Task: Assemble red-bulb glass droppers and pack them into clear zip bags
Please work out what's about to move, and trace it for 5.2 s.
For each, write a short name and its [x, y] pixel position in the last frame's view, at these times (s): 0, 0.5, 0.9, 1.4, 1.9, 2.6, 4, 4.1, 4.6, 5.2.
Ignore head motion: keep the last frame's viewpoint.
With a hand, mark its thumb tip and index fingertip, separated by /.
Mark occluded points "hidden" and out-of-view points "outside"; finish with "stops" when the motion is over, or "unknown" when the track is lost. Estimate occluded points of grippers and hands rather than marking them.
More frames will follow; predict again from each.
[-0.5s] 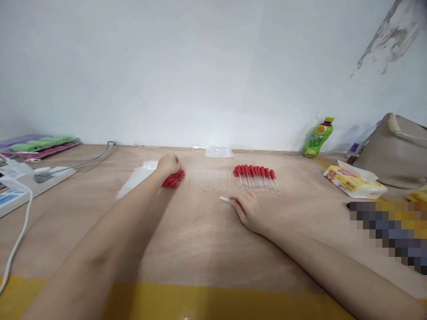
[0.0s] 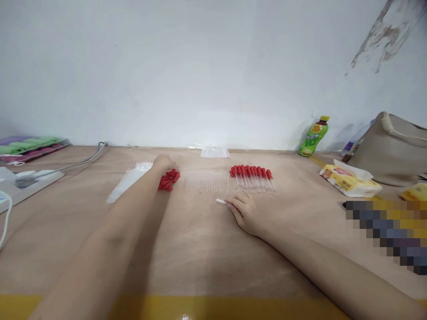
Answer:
clear glass dropper tube: [223, 203] [225, 203] [219, 203] [218, 206] [217, 212] [218, 214] [273, 184] stops
red rubber bulb: hidden [201, 200] [205, 204] [205, 205] [206, 212] [205, 214] [269, 174] [269, 174] [268, 171] [268, 171]
right hand: [230, 205]/[224, 203] [231, 204]/[228, 205] [227, 205]/[222, 202] [224, 208]/[217, 206] [227, 209]/[217, 208] [224, 210]/[223, 215] [267, 179]/[269, 183] [267, 179]/[270, 184] [268, 177]/[273, 181] [228, 179]/[232, 183]

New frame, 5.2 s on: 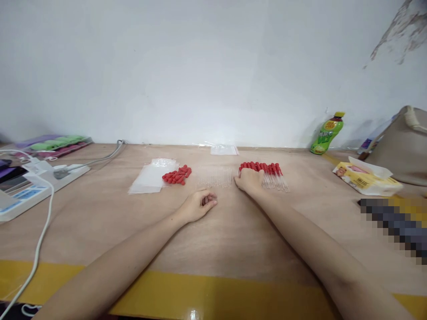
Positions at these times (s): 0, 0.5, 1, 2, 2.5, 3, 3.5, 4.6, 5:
clear glass dropper tube: hidden [238, 192] [237, 194] [231, 194] [229, 198] [230, 202] [232, 202] [257, 179] [267, 180]
red rubber bulb: hidden hidden hidden [217, 194] [218, 193] [219, 201] [219, 202] [250, 173] [275, 167]
left hand: [216, 202]/[217, 198] [198, 178]/[196, 179] [191, 168]/[186, 168] [221, 196]/[214, 195] [224, 197]/[223, 197] [225, 204]/[225, 205] [225, 206]/[226, 203] [217, 200]/[219, 192] [216, 201]/[219, 197]
right hand: [237, 175]/[241, 179] [246, 194]/[247, 195] [243, 196]/[247, 198] [240, 197]/[236, 197] [235, 203]/[232, 204] [238, 202]/[233, 205] [240, 202]/[238, 205] [257, 179]/[260, 189] [274, 173]/[276, 178]

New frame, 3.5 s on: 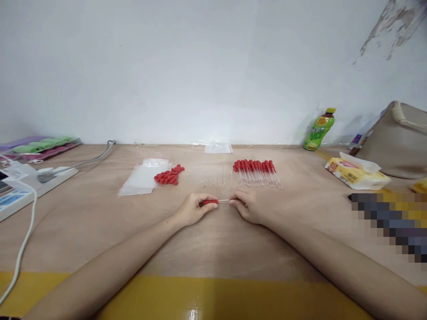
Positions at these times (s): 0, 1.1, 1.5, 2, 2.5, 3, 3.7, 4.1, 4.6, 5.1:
clear glass dropper tube: [225, 201] [250, 177] [260, 178] [272, 178] [272, 178] hidden hidden hidden hidden hidden
red rubber bulb: [211, 202] [243, 171] [268, 165] [267, 165] [267, 165] hidden hidden hidden hidden hidden
clear glass dropper tube: hidden hidden hidden hidden [230, 187] [234, 193] [234, 188] [222, 195] [223, 199] [223, 202]
red rubber bulb: hidden hidden hidden hidden hidden hidden [207, 193] [210, 193] [212, 197] [211, 202]
left hand: [218, 205]/[219, 202] [210, 200]/[212, 191] [209, 200]/[212, 196] [210, 200]/[212, 197] [204, 190]/[204, 192] [188, 168]/[185, 168] [210, 193]/[207, 194] [212, 194]/[213, 193] [215, 200]/[216, 201] [217, 205]/[218, 205]
right hand: [232, 200]/[231, 204] [250, 178]/[253, 187] [267, 170]/[270, 175] [233, 173]/[237, 177] [236, 189]/[240, 192] [237, 194]/[237, 197] [240, 190]/[238, 192] [231, 201]/[227, 199] [231, 201]/[225, 203] [232, 204]/[225, 203]

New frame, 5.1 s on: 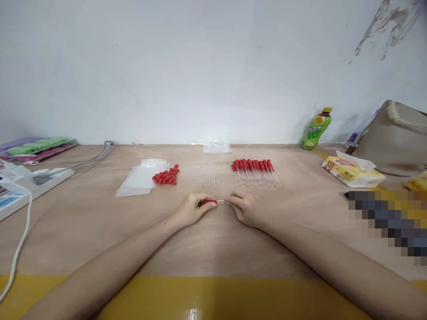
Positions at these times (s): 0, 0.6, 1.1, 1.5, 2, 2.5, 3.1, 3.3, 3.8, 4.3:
clear glass dropper tube: [222, 202] [223, 204] [222, 206] [223, 205] [272, 172] [272, 173] [273, 176] [274, 177] [274, 177] hidden
red rubber bulb: [210, 202] [209, 204] [210, 206] [210, 204] [268, 163] stops
clear glass dropper tube: hidden hidden hidden hidden hidden hidden hidden hidden [224, 178] [231, 193]
left hand: [216, 204]/[217, 204] [216, 208]/[217, 205] [215, 209]/[218, 206] [215, 208]/[216, 201] [211, 203]/[212, 200] [210, 203]/[211, 200] [211, 203]/[212, 200] [211, 203]/[212, 200] [197, 185]/[196, 187] unknown
right hand: [231, 203]/[223, 202] [230, 203]/[228, 206] [225, 204]/[229, 214] [227, 203]/[230, 210] [268, 169]/[269, 171] [265, 170]/[266, 172] [257, 171]/[258, 172] [236, 175]/[237, 178] [228, 178]/[230, 181] [234, 195]/[235, 194]

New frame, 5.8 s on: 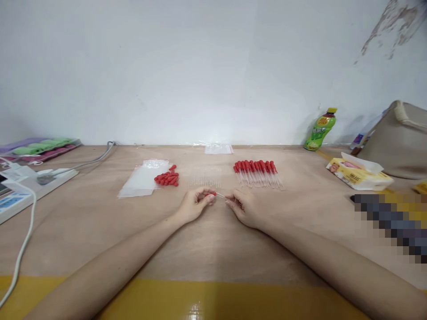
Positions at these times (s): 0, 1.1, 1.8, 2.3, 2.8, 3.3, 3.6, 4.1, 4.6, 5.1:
clear glass dropper tube: [222, 196] [224, 202] [224, 204] [236, 179] [232, 176] hidden hidden hidden [227, 179] [227, 179]
red rubber bulb: [211, 193] [211, 202] [211, 204] [230, 170] stops
clear glass dropper tube: hidden hidden hidden hidden hidden hidden hidden [224, 176] [226, 187] [223, 193]
red rubber bulb: [173, 168] [173, 168] [173, 168] [173, 168] [173, 168] [173, 168] [180, 172] [193, 181] [209, 191] [210, 192]
left hand: [215, 197]/[215, 194] [217, 206]/[217, 203] [217, 207]/[219, 204] [213, 201]/[214, 195] [212, 201]/[213, 200] [211, 197]/[211, 195] [179, 168]/[180, 166] [178, 162]/[176, 161] [211, 191]/[209, 191] [213, 194]/[211, 189]
right hand: [228, 201]/[227, 202] [233, 201]/[232, 204] [227, 203]/[229, 210] [237, 180]/[242, 189] [235, 174]/[238, 178] [228, 173]/[232, 177] [222, 175]/[225, 178] [226, 176]/[230, 178] [235, 192]/[230, 190] [232, 198]/[229, 198]

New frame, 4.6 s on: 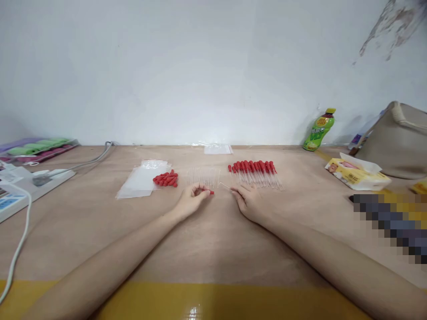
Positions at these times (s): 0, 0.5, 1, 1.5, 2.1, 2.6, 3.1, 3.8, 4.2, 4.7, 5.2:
clear glass dropper tube: [225, 188] [223, 194] [222, 198] [224, 203] [224, 203] [235, 175] hidden hidden hidden hidden hidden
red rubber bulb: [209, 192] [209, 193] [210, 196] [212, 203] [212, 202] [232, 164] stops
red rubber bulb: hidden hidden hidden hidden hidden hidden hidden hidden hidden [201, 184] [212, 201]
left hand: [211, 192]/[209, 192] [213, 195]/[210, 190] [215, 199]/[215, 200] [218, 207]/[219, 206] [216, 206]/[217, 199] [214, 203]/[214, 201] [214, 203]/[214, 201] [180, 180]/[177, 179] [171, 178]/[167, 180] [195, 186]/[193, 186] [215, 202]/[217, 201]
right hand: [235, 192]/[230, 191] [232, 199]/[229, 198] [230, 202]/[227, 203] [231, 202]/[229, 205] [228, 202]/[232, 208] [238, 171]/[240, 178] [231, 172]/[234, 176] [235, 194]/[236, 196] stops

